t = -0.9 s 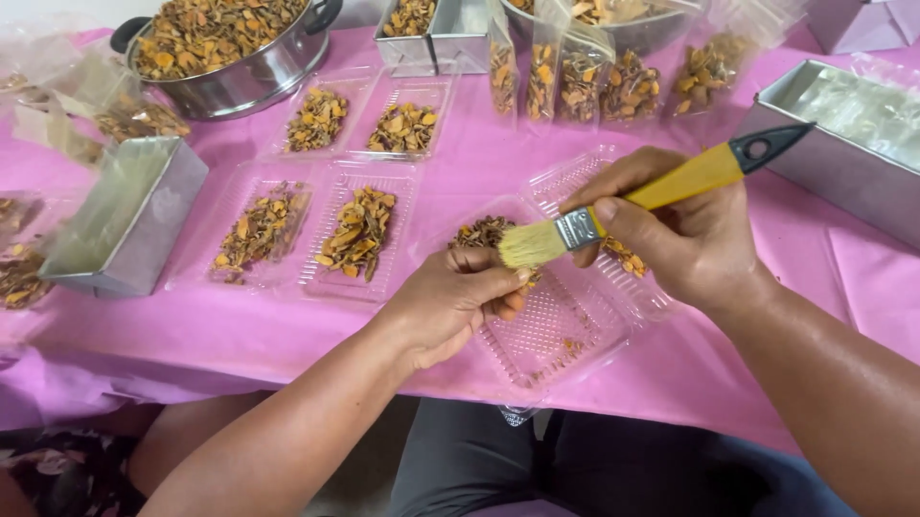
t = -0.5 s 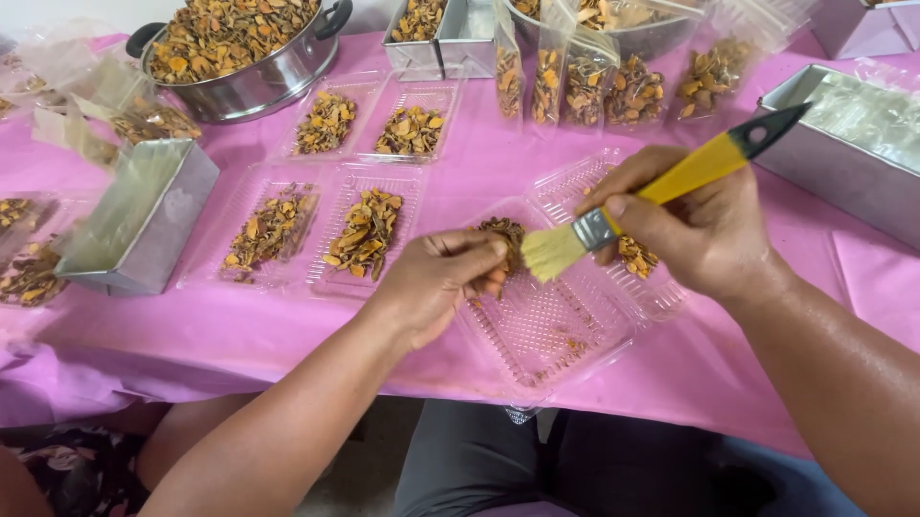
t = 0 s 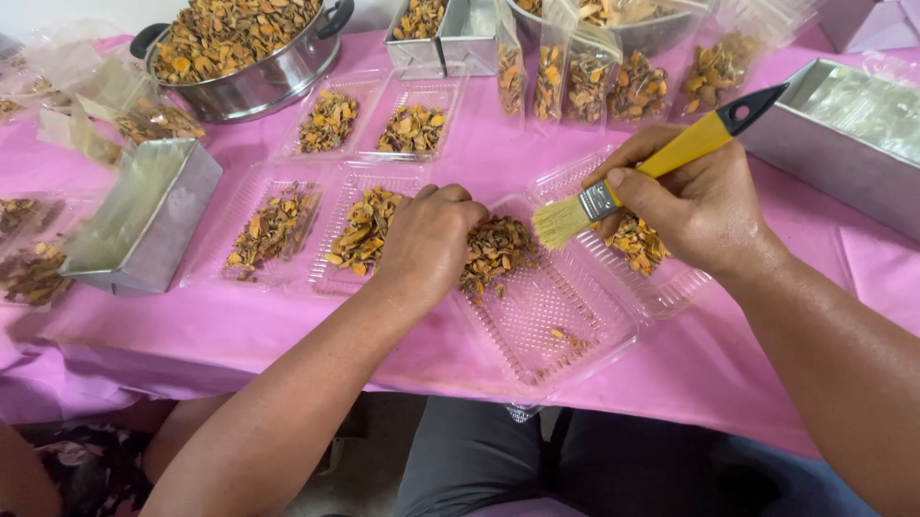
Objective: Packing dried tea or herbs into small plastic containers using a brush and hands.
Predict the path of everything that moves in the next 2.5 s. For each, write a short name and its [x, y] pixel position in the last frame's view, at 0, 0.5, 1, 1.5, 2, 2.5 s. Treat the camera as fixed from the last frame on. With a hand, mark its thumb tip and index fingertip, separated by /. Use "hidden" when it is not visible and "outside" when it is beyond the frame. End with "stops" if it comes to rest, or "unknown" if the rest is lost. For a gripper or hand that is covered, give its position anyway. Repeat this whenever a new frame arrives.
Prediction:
yellow-handled paintbrush: [658, 164] [656, 167] [628, 203] [662, 168] [708, 189] [632, 355]
left hand: [459, 231]/[485, 219] [548, 333]/[554, 347] [499, 225]/[509, 213] [475, 210]/[494, 199] [412, 254]/[445, 235] [419, 297]/[426, 278]
right hand: [608, 173]/[599, 179] [603, 174]/[593, 180] [576, 207]/[560, 187] [611, 168]/[601, 164] [645, 198]/[621, 168] [606, 381]/[599, 359]

